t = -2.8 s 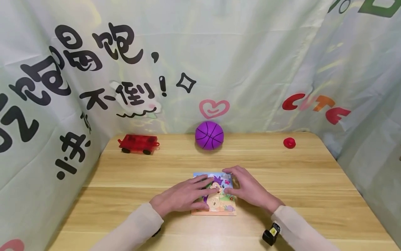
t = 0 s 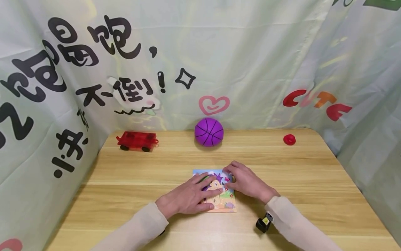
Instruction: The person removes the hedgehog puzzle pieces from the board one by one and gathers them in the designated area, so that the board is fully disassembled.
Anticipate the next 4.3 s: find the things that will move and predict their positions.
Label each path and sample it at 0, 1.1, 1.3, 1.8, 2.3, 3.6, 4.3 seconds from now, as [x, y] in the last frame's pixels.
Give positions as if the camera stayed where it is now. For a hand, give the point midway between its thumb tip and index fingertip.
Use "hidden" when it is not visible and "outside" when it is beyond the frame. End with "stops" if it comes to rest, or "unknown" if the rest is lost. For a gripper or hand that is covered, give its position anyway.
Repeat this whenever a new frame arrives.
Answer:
puzzle piece with pink butterfly: [226, 178] [226, 177] [225, 177] [224, 174] [227, 174] [281, 172] [289, 171]
right hand: [227, 179] [227, 179] [226, 180] [226, 175] [232, 173] [287, 168] [294, 167]

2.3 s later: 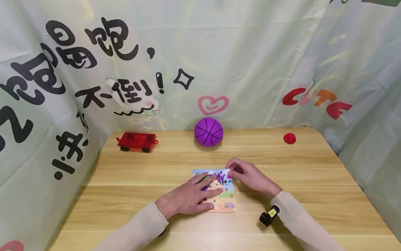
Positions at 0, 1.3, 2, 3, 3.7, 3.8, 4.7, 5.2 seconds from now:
puzzle piece with pink butterfly: [226, 174] [281, 171] [289, 170] stops
right hand: [231, 172] [287, 167] [295, 166] [295, 167] [295, 167] [295, 167] [257, 166] [230, 176]

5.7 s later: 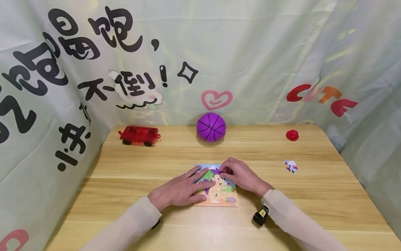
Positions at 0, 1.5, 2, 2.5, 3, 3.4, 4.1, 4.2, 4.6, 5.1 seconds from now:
puzzle piece with purple hedgehog spikes: [214, 172] [214, 171] [215, 171] [235, 164] [256, 163] [264, 163] [274, 165] stops
right hand: [223, 175] [224, 174] [226, 170] [245, 167] [268, 165] [276, 165] [285, 166] stops

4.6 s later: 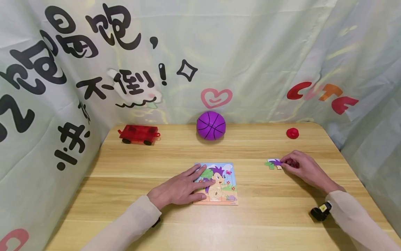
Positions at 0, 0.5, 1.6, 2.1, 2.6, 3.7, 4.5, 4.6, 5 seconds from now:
right hand: [286, 165] [286, 166] [287, 167] [271, 165] [237, 172] [215, 176] [210, 177] stops

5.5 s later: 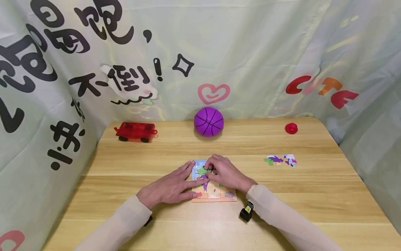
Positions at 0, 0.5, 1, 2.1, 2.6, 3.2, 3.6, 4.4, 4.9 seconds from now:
puzzle piece with green tree and sky: [201, 167] [201, 167] [211, 164] [252, 160] stops
right hand: [209, 174] [209, 171] [220, 167] [262, 164] [264, 165] stops

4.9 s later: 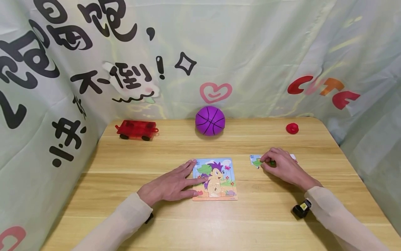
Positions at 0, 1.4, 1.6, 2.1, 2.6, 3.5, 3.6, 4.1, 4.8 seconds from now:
right hand: [266, 165] [233, 178] stops

